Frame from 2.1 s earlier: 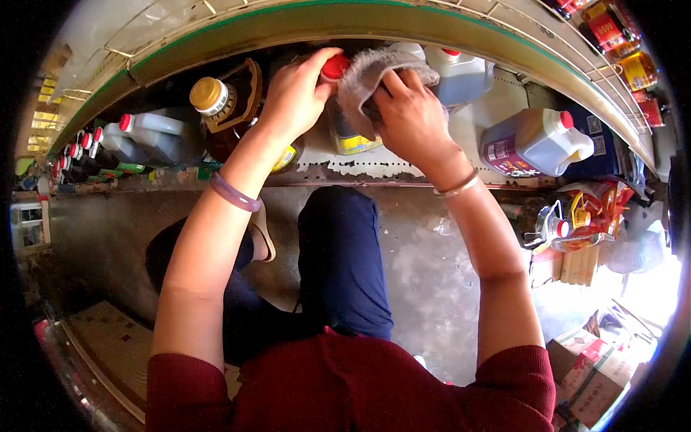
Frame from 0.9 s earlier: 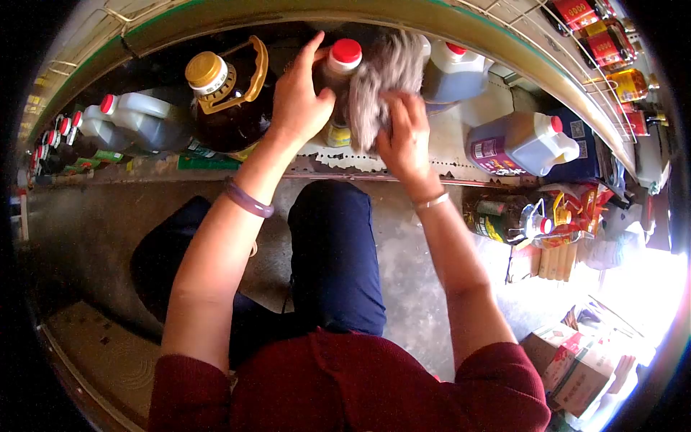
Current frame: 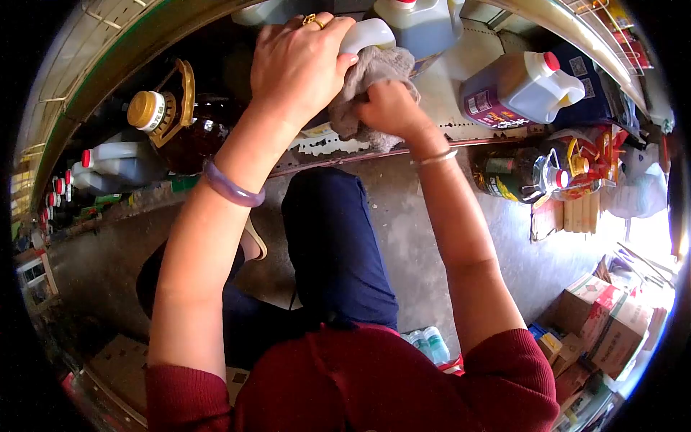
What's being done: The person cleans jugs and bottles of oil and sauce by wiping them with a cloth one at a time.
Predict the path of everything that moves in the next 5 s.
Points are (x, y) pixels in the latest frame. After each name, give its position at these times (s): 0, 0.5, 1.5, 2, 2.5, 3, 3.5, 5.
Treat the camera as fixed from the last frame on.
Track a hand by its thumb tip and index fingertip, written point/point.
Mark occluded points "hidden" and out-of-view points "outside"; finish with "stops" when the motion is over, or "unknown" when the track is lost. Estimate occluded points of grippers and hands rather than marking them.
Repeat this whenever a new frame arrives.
grey fluffy cloth: (373, 92) (428, 141) (391, 137) (373, 170) (448, 109) (373, 128) (328, 132) (324, 87)
oil jug with yellow label and red cap: (345, 70) (362, 91) (363, 145) (327, 149) (326, 166) (319, 166) (297, 176) (270, 151)
left hand: (350, 52)/(350, 20) (348, 74)/(349, 39) (326, 162)/(349, 129) (293, 159)/(286, 159) (284, 167)/(274, 178) (282, 167)/(275, 178) (279, 168)/(267, 175) (256, 189)/(249, 183)
right hand: (359, 106)/(359, 90) (427, 140)/(431, 107) (353, 176)/(361, 138) (361, 156)/(374, 147) (431, 94)/(443, 83) (375, 144)/(366, 115) (351, 160)/(341, 127) (298, 86)/(301, 87)

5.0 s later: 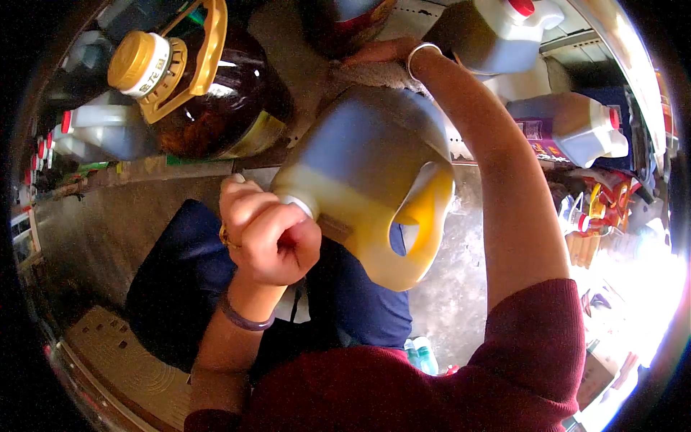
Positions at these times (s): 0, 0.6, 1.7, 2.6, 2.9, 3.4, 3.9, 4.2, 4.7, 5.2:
grey fluffy cloth: (373, 73) (422, 140) (463, 200) (524, 289) (534, 281) (552, 298) (390, 233) (291, 215) (276, 213) (318, 179)
oil jug with yellow label and red cap: (367, 178) (354, 176) (348, 131) (513, 258) (530, 256) (540, 270) (533, 273) stops
oil jug with blue label and red cap: (489, 38) (489, 38) (489, 38) (489, 38) (489, 38) (489, 38) (489, 38) (478, 48) (521, 115) (503, 286)
left hand: (302, 210)/(299, 205) (297, 208)/(297, 206) (320, 150)/(310, 135) (402, 169)/(435, 135) (403, 168)/(431, 140) (415, 171)/(440, 147) (375, 127)/(448, 160) (240, 127)/(337, 128) (214, 118)/(310, 115) (275, 72)/(364, 81)
right hand: (344, 65)/(343, 67) (431, 199)/(422, 151) (422, 255)/(438, 233) (546, 284)/(561, 278) (553, 283)/(563, 281) (559, 302)/(568, 292) (552, 122)/(548, 90) (539, 24)/(538, 9) (557, 128)/(566, 106) (541, 289)/(547, 274)

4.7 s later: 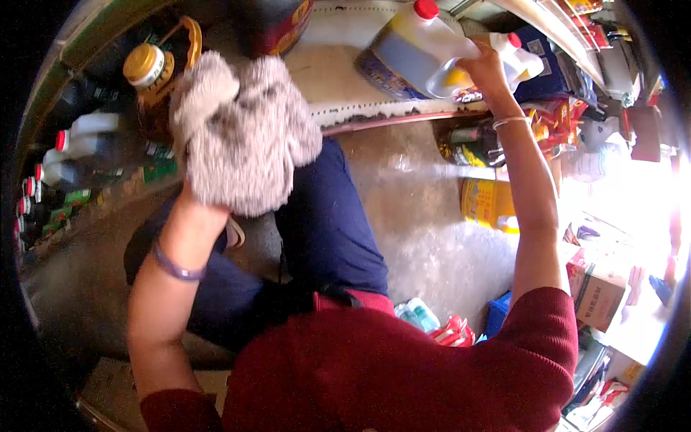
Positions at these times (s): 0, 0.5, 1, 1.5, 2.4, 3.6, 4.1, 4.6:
grey fluffy cloth: (243, 132) (267, 116) (301, 110) (289, 138) (258, 157) (302, 130) (450, 200) (441, 195)
oil jug with blue label and red cap: (416, 56) (457, 201) (454, 238) (469, 242) stops
oil jug with red label and red cap: (275, 24) (275, 24) (275, 24) (275, 24) (313, 41) (405, 215) (442, 215) (427, 226)
left hand: (205, 80)/(256, 70) (235, 55)/(284, 51) (279, 58)/(322, 65) (275, 110)/(310, 98) (234, 128)/(266, 113) (309, 104)/(337, 109) (447, 212)/(453, 193) (445, 176)/(444, 177)
right hand: (455, 59)/(461, 42) (498, 200)/(500, 187) (474, 263)/(478, 253) (390, 82)/(391, 53) (371, 45)/(353, 13) (424, 240)/(439, 230) stops

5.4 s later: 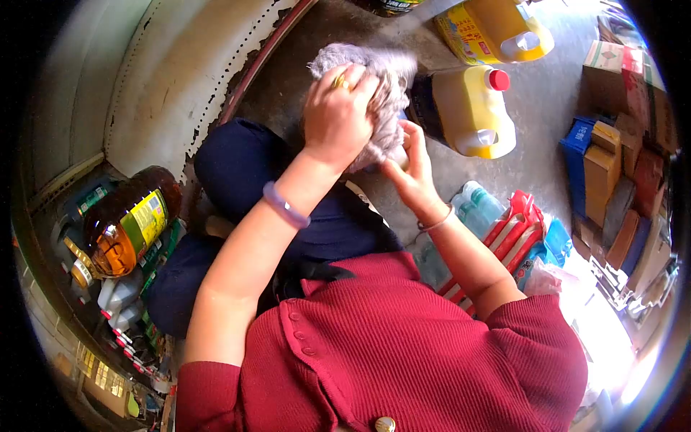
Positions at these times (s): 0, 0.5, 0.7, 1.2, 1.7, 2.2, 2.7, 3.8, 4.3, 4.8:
grey fluffy cloth: (373, 95) (319, 109) (273, 97) (421, 127) (423, 148) (444, 211) (357, 193) (356, 184) (392, 221) (382, 93)
oil jug with red label and red cap: (391, 127) (360, 123) stops
left hand: (371, 106)/(369, 88) (283, 94)/(289, 77) (217, 119)/(261, 87) (377, 180)/(381, 162) (372, 172)/(382, 157) (347, 156)/(359, 146) (307, 157)/(321, 145) (300, 158)/(313, 147) (303, 158)/(317, 149) (382, 185)/(394, 151)
right hand: (388, 152)/(397, 124) (422, 131)/(414, 106) (430, 164)/(413, 94) (437, 148)/(444, 117) (413, 161)/(398, 155) (444, 193)/(434, 180) (361, 215)/(376, 170) (365, 194)/(365, 165) (395, 208)/(392, 203) (399, 113)/(394, 90)

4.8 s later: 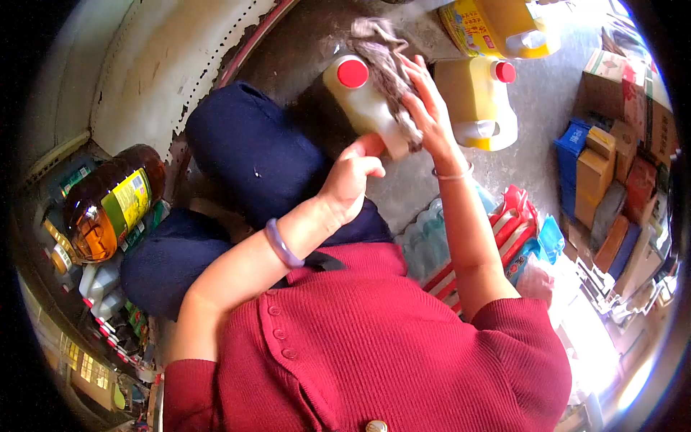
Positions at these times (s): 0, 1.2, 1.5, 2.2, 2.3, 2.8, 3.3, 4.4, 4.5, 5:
grey fluffy cloth: (387, 73) (345, 30) (357, 52) (357, 72) (355, 108) (318, 155) (508, 152) (249, 152) (242, 127) (362, 82)
oil jug with red label and red cap: (365, 103) (277, 158) (277, 169) (247, 131) (247, 128) (259, 91) (360, 57) (355, 85) (355, 85) (368, 108)
left hand: (381, 168)/(395, 133) (261, 264)/(253, 258) (224, 302)/(226, 276) (187, 255)/(195, 236) (181, 244)/(193, 241) (178, 161)/(191, 196) (354, 80)/(353, 84) (239, 141)/(259, 115) (225, 134)/(243, 102) (363, 85)/(372, 63)
right hand: (402, 95)/(399, 71) outside (359, 38)/(344, 33) (361, 85)/(369, 59) (357, 105)/(360, 85) (321, 114)/(297, 105) (513, 145)/(495, 119) (329, 181)/(348, 141) (369, 157)/(382, 136) (345, 161)/(344, 134)

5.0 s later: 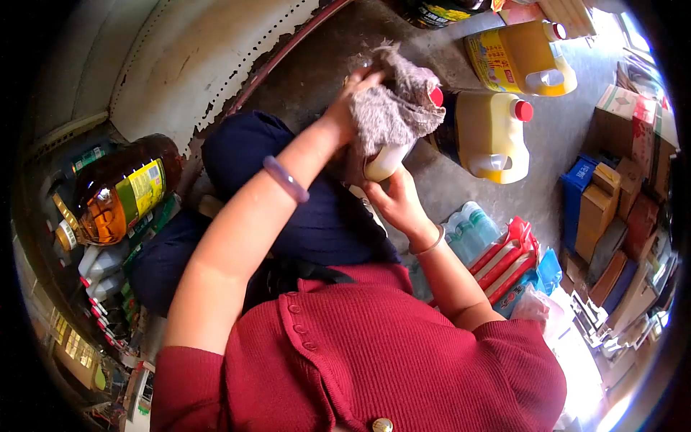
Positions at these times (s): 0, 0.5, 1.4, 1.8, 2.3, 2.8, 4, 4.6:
grey fluffy cloth: (391, 108) (353, 115) (369, 120) (395, 106) (368, 96) (396, 144) (415, 180) (431, 233)
oil jug with red label and red cap: (397, 135) (401, 134) (398, 137) (407, 145) (382, 150) (405, 209) (445, 232) (445, 215)
left hand: (392, 110)/(403, 91) (382, 108)/(386, 90) (395, 110)/(402, 118) (420, 97)/(426, 85) (380, 98)/(390, 87) (396, 163)/(425, 160) (418, 172)/(421, 157) (409, 230)/(419, 216)
right hand: (367, 182)/(369, 156) (394, 169)/(391, 168) (408, 173)/(407, 175) (414, 177)/(412, 173) (399, 171)/(398, 171) (405, 251)/(410, 241) (447, 273)/(439, 277) (464, 266)/(462, 261)

